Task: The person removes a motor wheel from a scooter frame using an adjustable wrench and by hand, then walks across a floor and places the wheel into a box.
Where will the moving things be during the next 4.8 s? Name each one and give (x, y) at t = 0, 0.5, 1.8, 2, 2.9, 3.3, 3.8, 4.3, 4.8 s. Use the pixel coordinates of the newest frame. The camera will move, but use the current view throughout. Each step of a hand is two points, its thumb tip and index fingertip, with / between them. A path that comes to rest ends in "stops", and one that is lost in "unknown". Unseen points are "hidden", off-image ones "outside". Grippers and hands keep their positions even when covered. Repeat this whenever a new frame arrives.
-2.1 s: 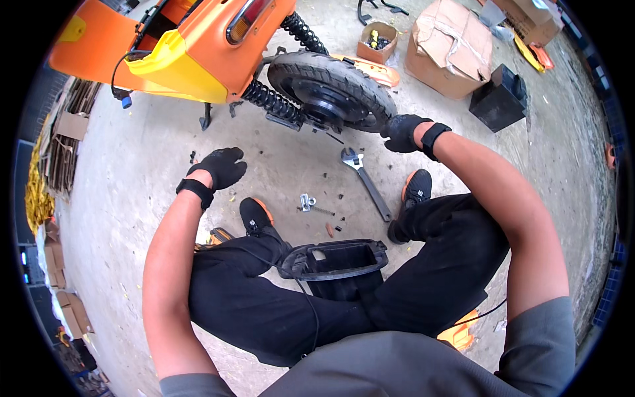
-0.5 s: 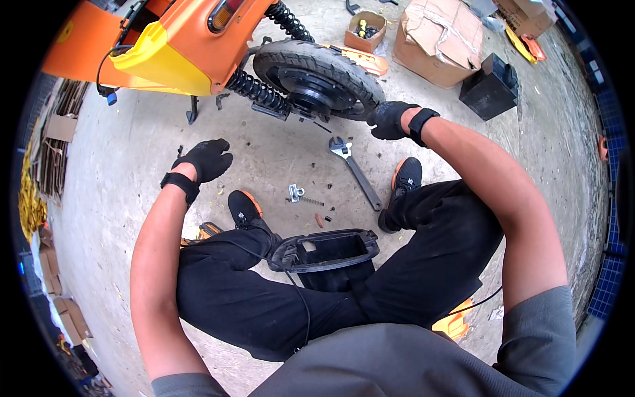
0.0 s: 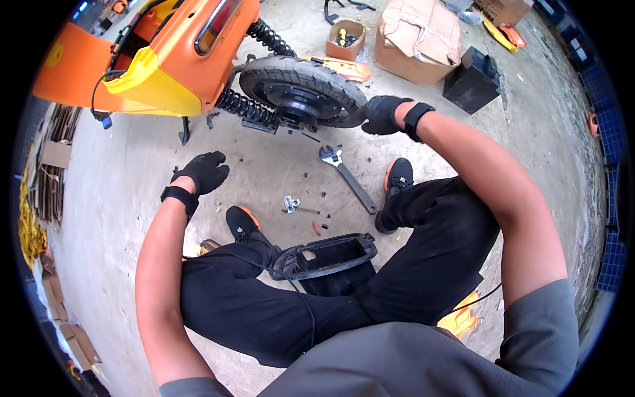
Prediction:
left hand: (224, 168)/(220, 158) (228, 157)/(225, 144) (460, 99)/(452, 91) (476, 34)/(463, 31) (259, 39)/(256, 39) (289, 8)/(289, 12) (267, 70)/(270, 71) (257, 10)/(245, 15) outside
right hand: (367, 125)/(365, 122) (446, 126)/(446, 121) (489, 292)/(486, 301) (496, 346)/(489, 349) (559, 254)/(556, 256) (577, 239)/(578, 240) (571, 139)/(573, 141) (526, 44)/(524, 48) outside

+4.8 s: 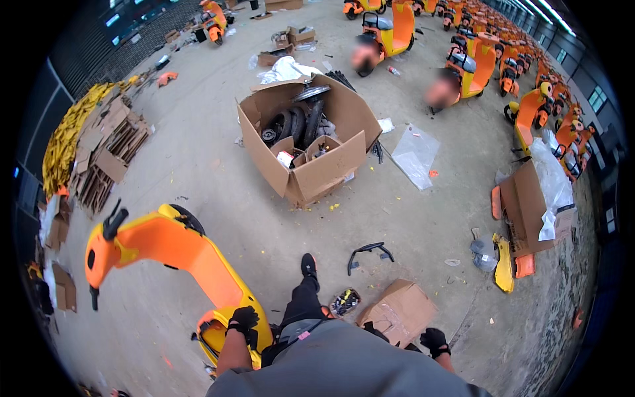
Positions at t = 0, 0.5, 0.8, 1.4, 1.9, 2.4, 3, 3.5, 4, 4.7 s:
left hand: (257, 308)/(262, 309) (258, 249)/(259, 249) (255, 254)/(258, 258) (321, 193)/(316, 190) (339, 162)/(342, 165) (359, 108)/(357, 110) (369, 46)/(370, 47) (361, 47)/(362, 48) (363, 32)/(368, 36) (341, 60)/(342, 61)
right hand: (425, 339)/(427, 338) (408, 303)/(406, 306) (417, 291)/(415, 294) (465, 167)/(464, 170) (461, 155)/(461, 159) (451, 112)/(453, 117) (396, 45)/(393, 50) (389, 46)/(388, 50) (343, 30)/(343, 34) (335, 60)/(336, 63)

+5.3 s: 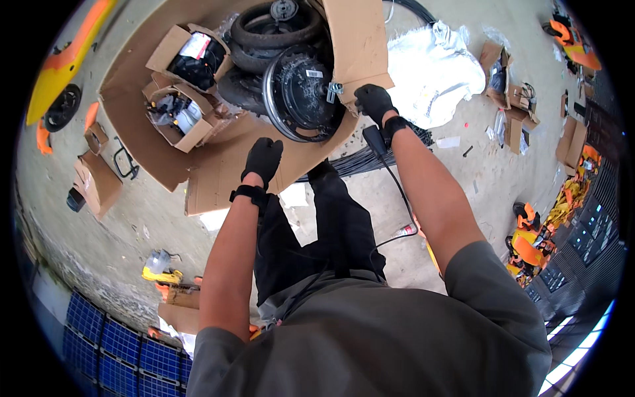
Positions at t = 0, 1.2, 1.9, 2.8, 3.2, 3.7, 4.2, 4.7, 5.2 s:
black hub motor wheel with silver rim: (303, 93) (304, 92) (303, 94) (300, 91) (298, 87) (263, 128) stops
left hand: (278, 143)/(274, 149) (291, 122)/(285, 125) (294, 119)/(282, 124) (293, 117)/(281, 111) (294, 119)/(282, 115) (260, 164)/(253, 164) (240, 144)/(246, 161) (234, 141)/(243, 153) (234, 140)/(242, 152)
right hand: (356, 93)/(357, 97) (338, 85)/(349, 92) (340, 87)/(352, 92) (339, 89)/(349, 93) (351, 105)/(343, 95) (307, 121)/(317, 123) (293, 117)/(301, 116) (284, 115)/(292, 108) (286, 114)/(290, 104)

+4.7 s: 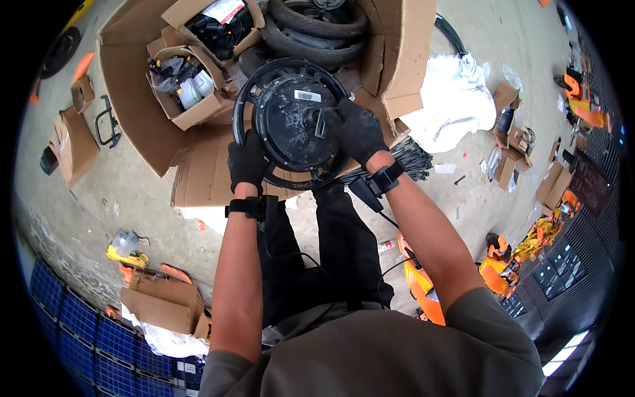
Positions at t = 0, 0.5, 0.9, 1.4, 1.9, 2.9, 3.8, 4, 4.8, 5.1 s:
right hand: (327, 116)/(335, 110) (331, 116)/(336, 105) (330, 118)/(335, 105) (335, 124)/(325, 104) (344, 114)/(331, 95) (344, 109)/(339, 93) (328, 118)/(333, 104) (322, 116)/(327, 101) (322, 118)/(326, 101) (326, 119)/(329, 106)

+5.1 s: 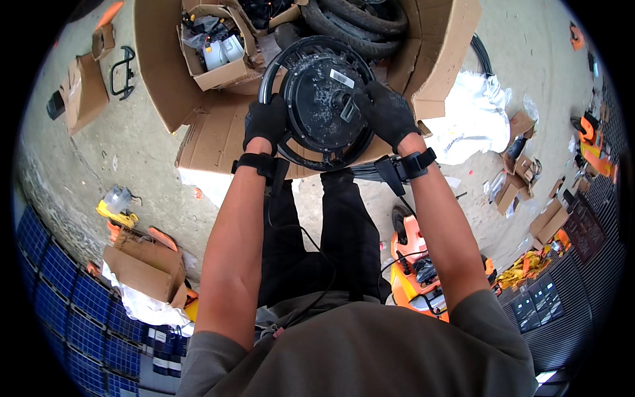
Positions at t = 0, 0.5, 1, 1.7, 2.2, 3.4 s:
right hand: (359, 105)/(364, 94) (358, 103)/(363, 89) (359, 101)/(363, 92) (361, 100)/(365, 89) (362, 99)/(365, 90) (377, 101)/(373, 110)

